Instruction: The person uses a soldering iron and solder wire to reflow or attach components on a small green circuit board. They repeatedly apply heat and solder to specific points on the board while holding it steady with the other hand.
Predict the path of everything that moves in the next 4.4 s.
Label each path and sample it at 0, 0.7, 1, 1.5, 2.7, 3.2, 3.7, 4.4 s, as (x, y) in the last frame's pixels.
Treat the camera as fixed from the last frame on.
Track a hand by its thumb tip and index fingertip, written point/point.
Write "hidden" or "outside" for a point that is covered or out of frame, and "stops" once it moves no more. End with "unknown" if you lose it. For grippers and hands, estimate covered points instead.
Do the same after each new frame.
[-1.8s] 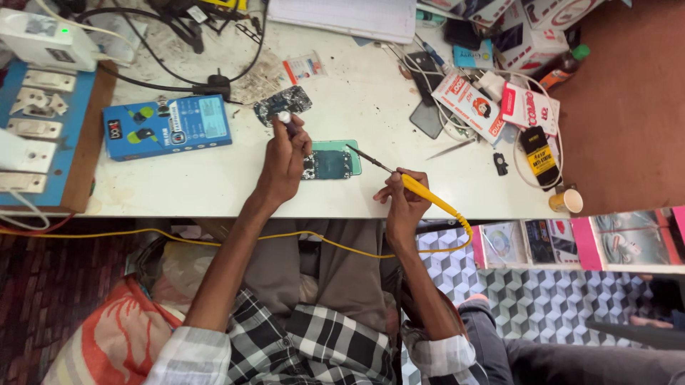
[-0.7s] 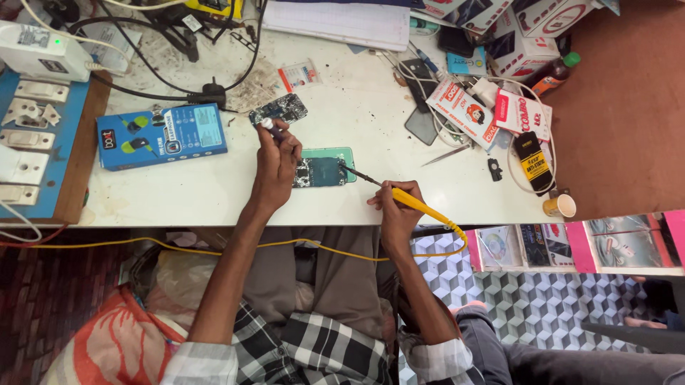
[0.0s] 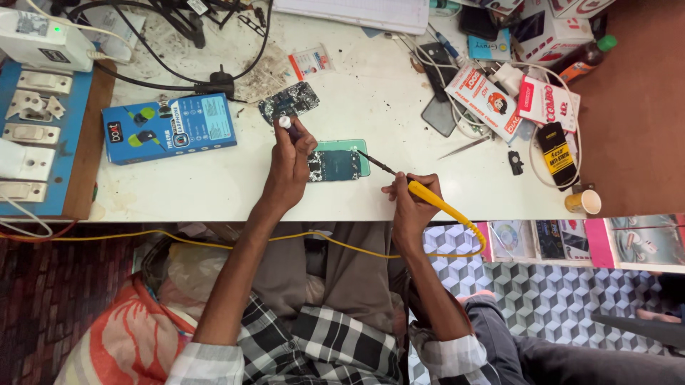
left hand: (306, 134)/(302, 134) (305, 132)/(301, 128) (303, 133)/(299, 126) (305, 135)/(295, 122) (301, 135)/(293, 124) (301, 134)/(291, 125) (301, 133)/(292, 126) (301, 132)/(289, 121)

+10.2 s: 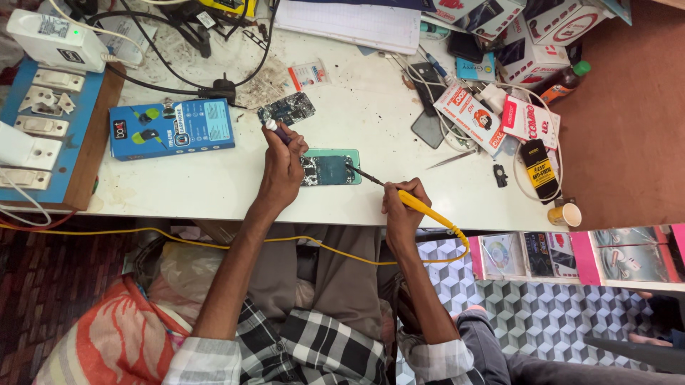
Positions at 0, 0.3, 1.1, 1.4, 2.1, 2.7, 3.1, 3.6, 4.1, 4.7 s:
yellow soldering iron: (410, 199) (409, 199) (411, 202) (412, 201) (412, 205) (405, 201) (395, 207) (397, 211) (389, 218) (376, 221)
left hand: (298, 137)/(287, 129) (298, 137)/(284, 127) (299, 138)/(287, 128) (299, 136)/(288, 129) (300, 138)/(291, 132) (295, 132)/(295, 129) (302, 132)/(297, 124) (295, 131)/(296, 130) (304, 136)/(303, 134) (305, 138)/(302, 138)
right hand: (388, 184)/(396, 192) (389, 183)/(397, 192) (390, 185)/(398, 193) (392, 184)/(400, 193) (400, 188)/(406, 186) (390, 195)/(395, 187) (374, 192)/(381, 187) (377, 194)/(383, 198) (370, 199)/(379, 204) (357, 204)/(364, 209)

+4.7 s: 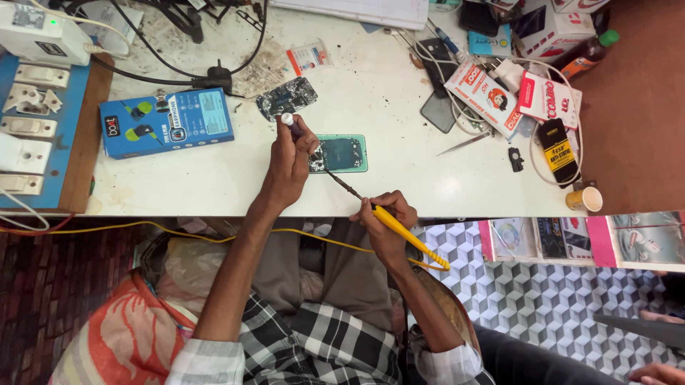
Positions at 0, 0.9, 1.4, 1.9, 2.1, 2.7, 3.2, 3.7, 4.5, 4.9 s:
yellow soldering iron: (385, 217) (386, 217) (386, 218) (385, 217) (387, 216) (386, 217) (386, 217) (390, 215) (407, 188) (405, 188)
right hand: (365, 199)/(373, 204) (365, 199)/(373, 203) (365, 201)/(373, 205) (365, 202)/(373, 206) (366, 199)/(374, 205) (365, 200)/(373, 204) (365, 199)/(374, 203) (368, 197)/(376, 201) (382, 176)/(393, 184) (379, 175)/(389, 184)

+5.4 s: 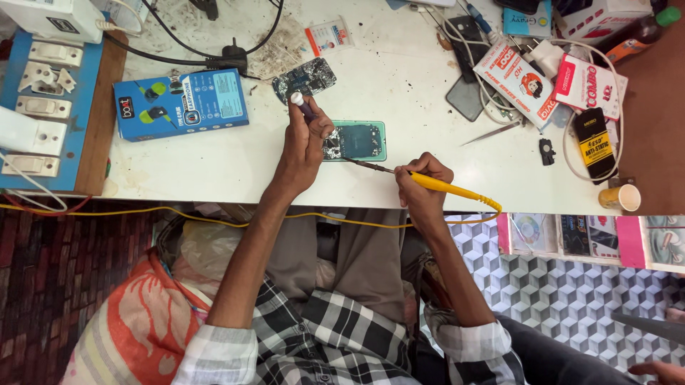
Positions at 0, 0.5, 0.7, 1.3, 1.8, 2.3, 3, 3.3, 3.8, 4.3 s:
yellow soldering iron: (425, 181) (422, 182) (424, 184) (425, 180) (430, 165) (416, 178) (429, 174) stops
purple screwdriver with white cap: (303, 106) (304, 106) (303, 107) (304, 94) (310, 84) (310, 92) stops
dark green circuit board: (352, 141) (352, 141) (352, 141) (352, 135) (360, 125) stops
left hand: (323, 112)/(320, 113) (323, 113)/(320, 113) (323, 112)/(320, 111) (321, 105)/(319, 89) (328, 93)/(322, 82) (330, 97)/(325, 91) (329, 97)/(325, 95) (328, 96)/(325, 96) (327, 95)/(325, 97) (331, 95)/(328, 92)
right hand: (399, 166)/(411, 176) (395, 168)/(406, 178) (396, 169)/(409, 179) (399, 164)/(410, 172) (413, 143)/(415, 146) (394, 161)/(405, 167) (403, 158)/(411, 166) stops

